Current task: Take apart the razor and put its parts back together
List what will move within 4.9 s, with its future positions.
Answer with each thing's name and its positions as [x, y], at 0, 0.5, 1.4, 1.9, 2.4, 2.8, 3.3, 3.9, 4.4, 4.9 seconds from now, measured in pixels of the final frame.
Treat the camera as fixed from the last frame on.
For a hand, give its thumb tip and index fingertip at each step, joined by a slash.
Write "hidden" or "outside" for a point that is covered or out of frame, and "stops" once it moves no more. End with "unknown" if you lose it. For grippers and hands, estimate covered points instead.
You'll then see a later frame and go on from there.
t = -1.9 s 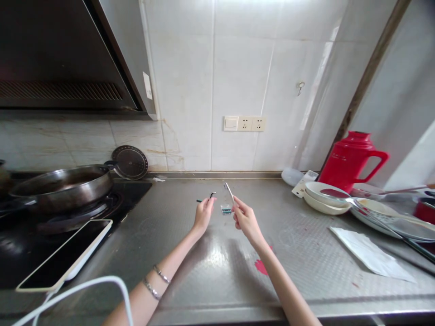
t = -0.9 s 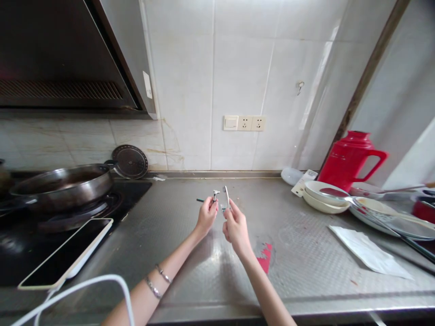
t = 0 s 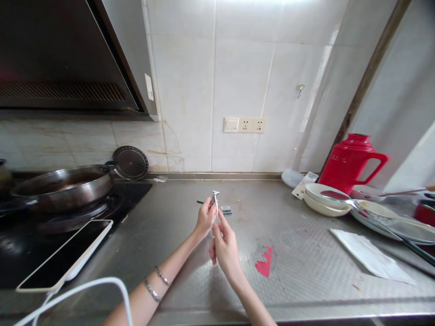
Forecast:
black and silver razor handle: [213, 201] [211, 206] [215, 214] [215, 215] [215, 210] [218, 208] [217, 209] [218, 207] [216, 209] [214, 209]
white toothbrush: [217, 213] [236, 191] [229, 199] [229, 201] [234, 217] [229, 225] [224, 232] [228, 230] [231, 232] [238, 201]
left hand: [219, 203]/[219, 206] [218, 202]/[217, 205] [228, 212]/[216, 216] [228, 212]/[215, 217] [224, 204]/[219, 213] [226, 206]/[221, 214] [227, 207]/[221, 214] [226, 206]/[221, 214] [226, 206]/[220, 213] [224, 204]/[217, 212]
right hand: [215, 220]/[218, 209] [238, 184]/[237, 200] [231, 193]/[236, 207] [230, 195]/[236, 209] [228, 202]/[226, 211] [225, 214]/[225, 225] [223, 215]/[221, 227] [227, 216]/[225, 229] [228, 219]/[226, 229] [239, 201]/[238, 211]

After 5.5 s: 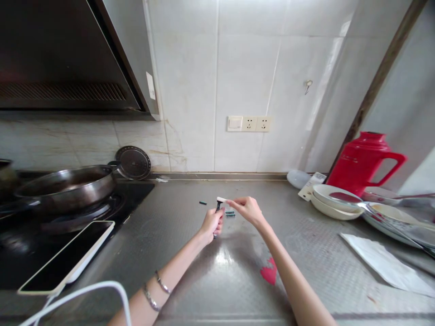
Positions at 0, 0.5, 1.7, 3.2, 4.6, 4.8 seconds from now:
black and silver razor handle: [217, 213] [216, 211] [206, 202] [211, 210] stops
white toothbrush: [230, 202] [234, 201] [241, 201] [223, 231] stops
green razor blade cartridge: [230, 213] [230, 213] [230, 213] [229, 212] [223, 206] [222, 206]
left hand: [226, 206]/[220, 215] [224, 204]/[218, 212] [215, 199]/[208, 210] [221, 205]/[214, 215] [222, 205]/[219, 205] [220, 204]/[219, 207]
right hand: [231, 200]/[235, 210] [233, 201]/[237, 210] [239, 204]/[237, 212] [232, 210]/[229, 213] [226, 206]/[225, 209] [225, 206]/[221, 208]

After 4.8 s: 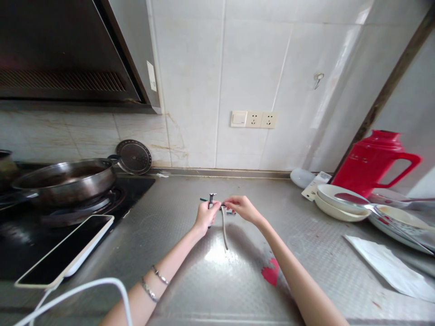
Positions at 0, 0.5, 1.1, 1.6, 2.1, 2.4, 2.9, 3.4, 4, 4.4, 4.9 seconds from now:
black and silver razor handle: [211, 206] [211, 203] [223, 205] [223, 206] [223, 206] [223, 206] [214, 208] [217, 217] stops
green razor blade cartridge: [224, 204] [224, 195] [222, 194] [222, 194] [222, 194] [222, 193] [209, 190] [216, 205] stops
left hand: [222, 202]/[220, 205] [214, 199]/[218, 200] [226, 208]/[227, 209] [227, 208]/[227, 208] [227, 208]/[227, 209] [227, 207]/[227, 208] [220, 201]/[214, 202] [201, 192]/[202, 204] [200, 196]/[201, 204] [201, 201]/[202, 199] [202, 199]/[203, 200]
right hand: [226, 204]/[222, 206] [229, 198]/[226, 196] [229, 196]/[225, 193] [229, 195]/[224, 193] [230, 196]/[225, 195] [229, 196]/[225, 195] [214, 216]/[219, 221] [219, 219]/[221, 226] [215, 217]/[220, 226] [236, 205]/[238, 213] [239, 202]/[241, 210]

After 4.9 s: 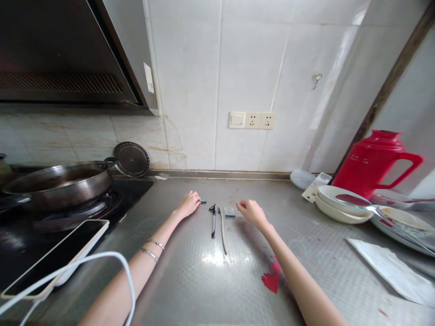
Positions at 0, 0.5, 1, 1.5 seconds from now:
green razor blade cartridge: [203, 202] [223, 205] [225, 206] [232, 208]
left hand: [200, 201]/[201, 203] [220, 207]/[220, 207] [222, 208]/[223, 208] [228, 218]/[231, 203]
right hand: [238, 204]/[240, 213] [229, 207]/[227, 205] [230, 208]/[228, 207] [239, 210]/[237, 209]

